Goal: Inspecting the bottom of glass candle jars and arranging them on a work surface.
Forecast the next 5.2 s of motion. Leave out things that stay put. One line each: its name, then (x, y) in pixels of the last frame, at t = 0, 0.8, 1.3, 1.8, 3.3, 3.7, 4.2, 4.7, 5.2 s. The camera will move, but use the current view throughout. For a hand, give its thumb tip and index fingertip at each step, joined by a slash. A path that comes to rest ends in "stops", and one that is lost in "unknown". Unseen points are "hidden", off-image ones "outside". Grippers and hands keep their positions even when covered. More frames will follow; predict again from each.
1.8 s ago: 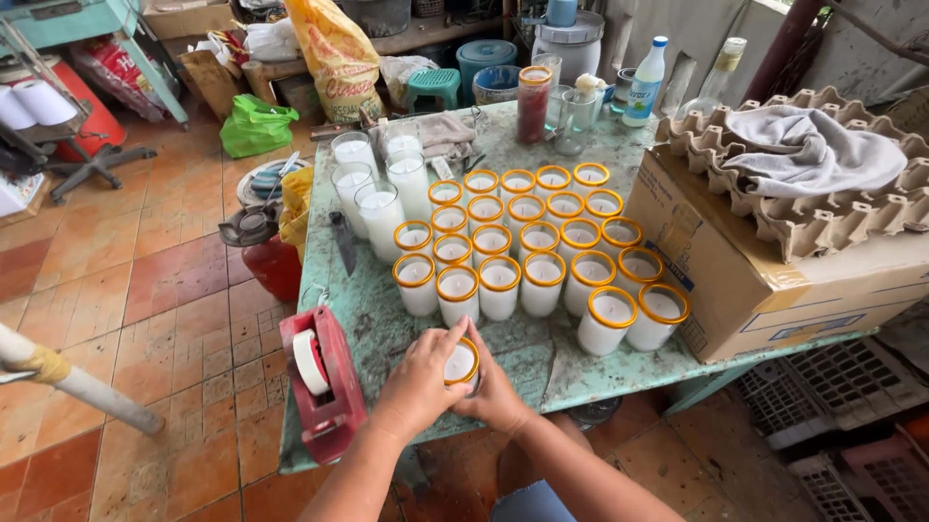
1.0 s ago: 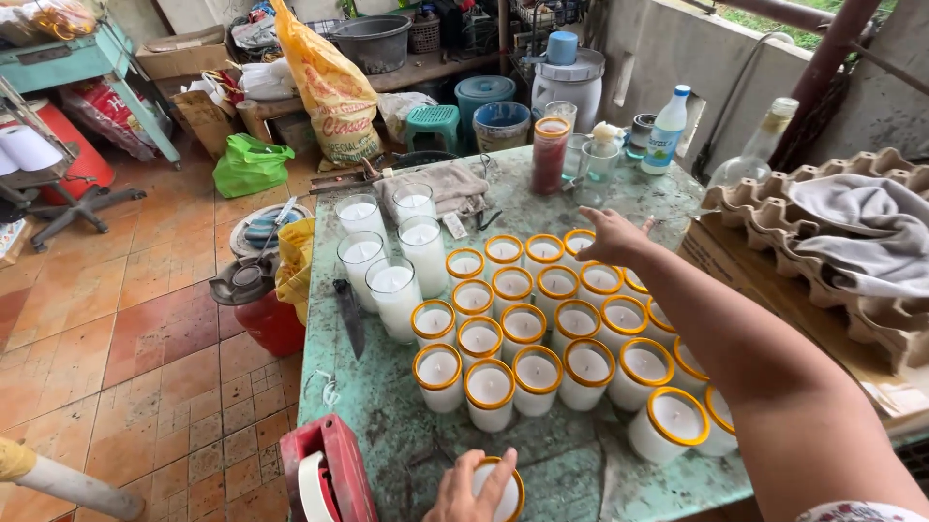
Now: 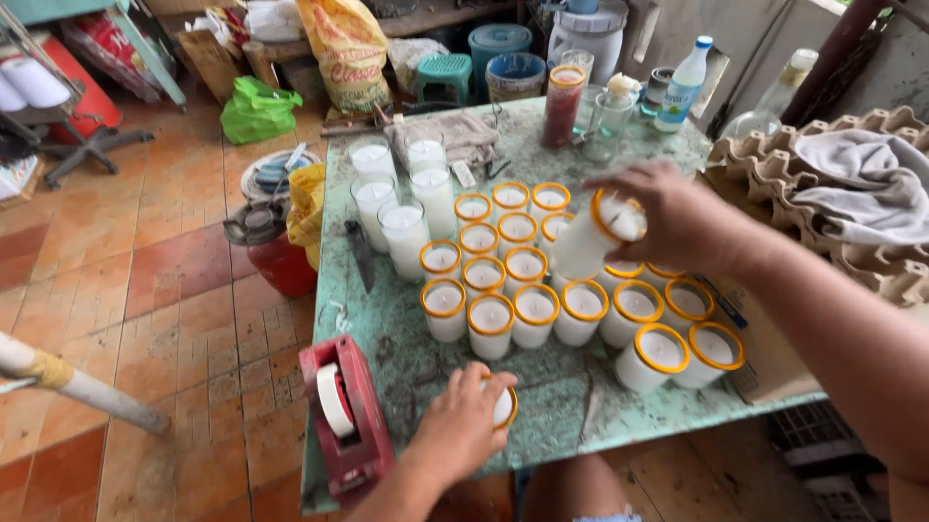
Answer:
white candle jar with orange rim: (495, 406) (522, 144) (606, 157) (599, 184) (585, 199) stops
white candle jar with orange rim: (599, 232) (525, 378) hidden hidden (501, 378) stops
left hand: (499, 431)/(512, 379) (527, 161)/(531, 104) (623, 156)/(624, 111) (623, 171)/(614, 128) (343, 412)/(349, 427) (341, 393)/(338, 401) (351, 435)/(349, 449) (371, 432)/(375, 439) (456, 431)/(443, 433)
right hand: (614, 265)/(584, 185) (523, 411)/(528, 326) unknown

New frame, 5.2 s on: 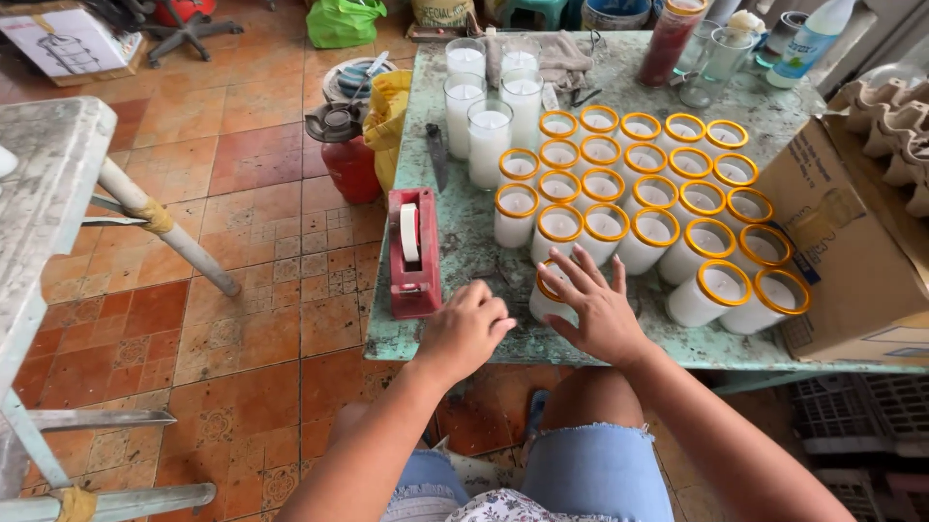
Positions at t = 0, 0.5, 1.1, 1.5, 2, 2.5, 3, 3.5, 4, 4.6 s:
left hand: (508, 323)/(497, 322) (547, 307)/(531, 306) (545, 302)/(530, 299) (539, 312)/(527, 296) (539, 305)/(526, 297) (542, 294)/(528, 296) (561, 311)/(522, 250) (579, 321)/(527, 242) (549, 319)/(530, 240) (586, 312)/(536, 248)
right hand: (550, 321)/(537, 266) (542, 326)/(539, 272) (554, 307)/(538, 272) (546, 314)/(538, 272) (536, 308)/(537, 269) (538, 312)/(538, 278) (538, 316)/(595, 250) (532, 321)/(571, 259) (530, 338)/(551, 268) (530, 311)/(570, 270)

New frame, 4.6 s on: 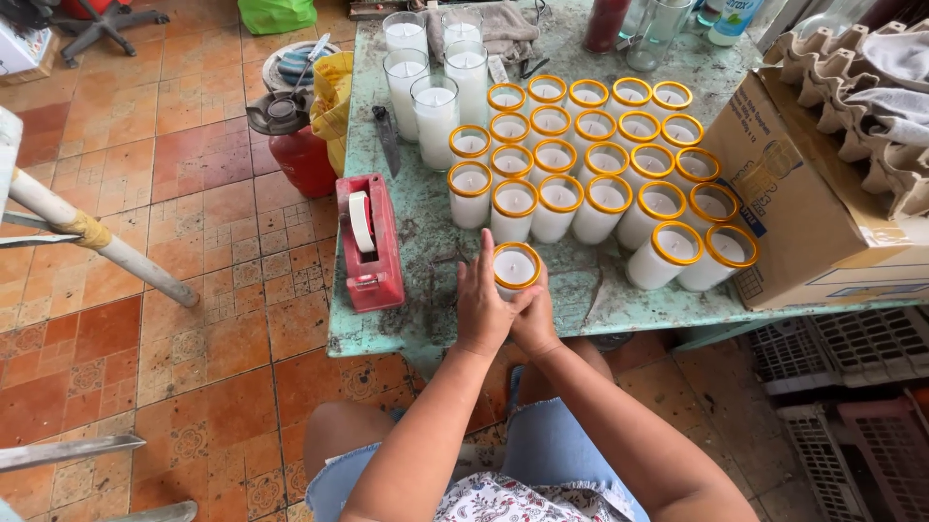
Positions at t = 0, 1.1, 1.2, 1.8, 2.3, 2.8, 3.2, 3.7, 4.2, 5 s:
white candle jar with orange rim: (514, 273) (504, 282) (506, 283) (495, 278) stops
left hand: (543, 288)/(487, 229) (446, 299)/(433, 267) (439, 304)/(427, 273) (457, 320)/(447, 295) (444, 321)/(442, 300) (363, 254)/(368, 271) (362, 273)/(363, 288) (371, 305)/(376, 314) (406, 311)/(409, 322) (485, 301)/(467, 303)
right hand: (489, 293)/(524, 248) (496, 319)/(525, 244) (501, 319)/(526, 244) (477, 314)/(502, 270) (489, 331)/(549, 282) (384, 297)/(390, 268) (384, 292)/(390, 271) (390, 293)/(389, 272) (468, 351)/(468, 319) (482, 319)/(474, 270)

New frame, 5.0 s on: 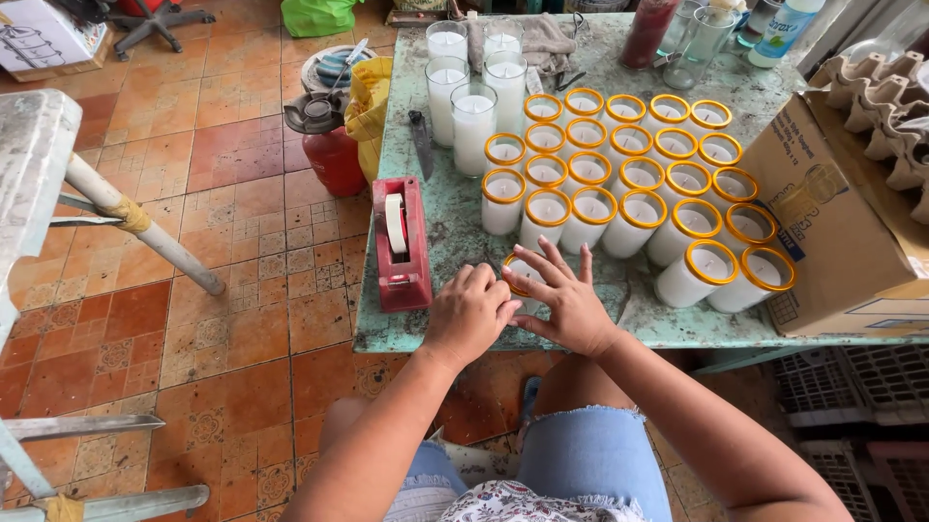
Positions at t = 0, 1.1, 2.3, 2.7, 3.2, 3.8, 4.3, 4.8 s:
white candle jar with orange rim: (523, 280) (523, 282) (525, 289) (527, 290) (527, 291) (531, 292) (533, 291) (543, 293)
left hand: (512, 306)/(495, 306) (500, 304)/(484, 296) (508, 298)/(484, 272) (548, 308)/(502, 246) (550, 315)/(485, 244) (514, 321)/(481, 238) (559, 310)/(500, 252) (535, 319)/(491, 252)
right hand: (508, 324)/(504, 274) (511, 313)/(502, 271) (520, 321)/(536, 242) (513, 315)/(536, 268) (505, 314)/(534, 270) (506, 327)/(527, 270) (508, 311)/(542, 270) (524, 334)/(532, 270)

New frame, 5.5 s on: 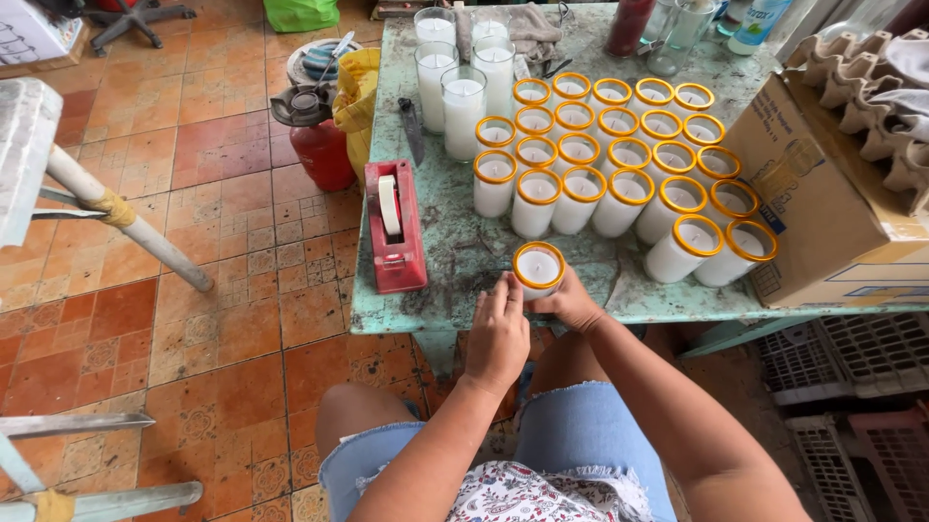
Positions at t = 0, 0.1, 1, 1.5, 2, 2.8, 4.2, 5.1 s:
white candle jar with orange rim: (537, 273) (539, 273) (528, 273) (525, 273) (526, 277) (524, 273) (617, 236) (620, 240)
left hand: (519, 310)/(518, 275) (516, 315)/(520, 281) (513, 312)/(496, 277) (551, 297)/(484, 233) (493, 287)/(477, 249) (476, 291)/(474, 268) (479, 286)/(484, 270) (474, 296)/(480, 280)
right hand: (519, 309)/(524, 251) (520, 313)/(522, 254) (502, 305)/(524, 249) (501, 300)/(529, 253) (528, 307)/(537, 227) (537, 297)/(516, 238) (616, 250)/(609, 203) (712, 91)/(732, 52)

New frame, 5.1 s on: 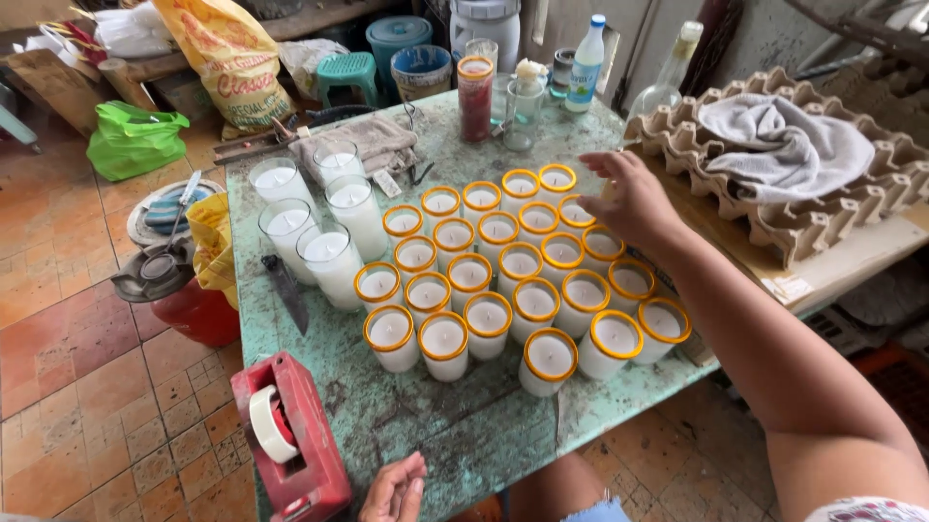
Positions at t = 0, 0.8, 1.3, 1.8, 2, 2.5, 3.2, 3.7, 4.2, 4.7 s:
white candle jar with orange rim: (547, 362) (547, 362) (547, 362) (547, 362) (547, 362) (543, 360) (581, 143) (563, 175) (560, 187) (560, 187)
white candle jar with orange rim: (556, 183) (559, 171) (517, 285) (449, 436) (454, 429) stops
right hand: (579, 202)/(581, 161) (548, 189)/(554, 148) (541, 317)/(505, 247) (460, 479)/(418, 423) (472, 486)/(413, 403) (538, 393)/(533, 326) (565, 166)/(581, 108) (549, 196)/(561, 152) (565, 172)/(569, 103) outside

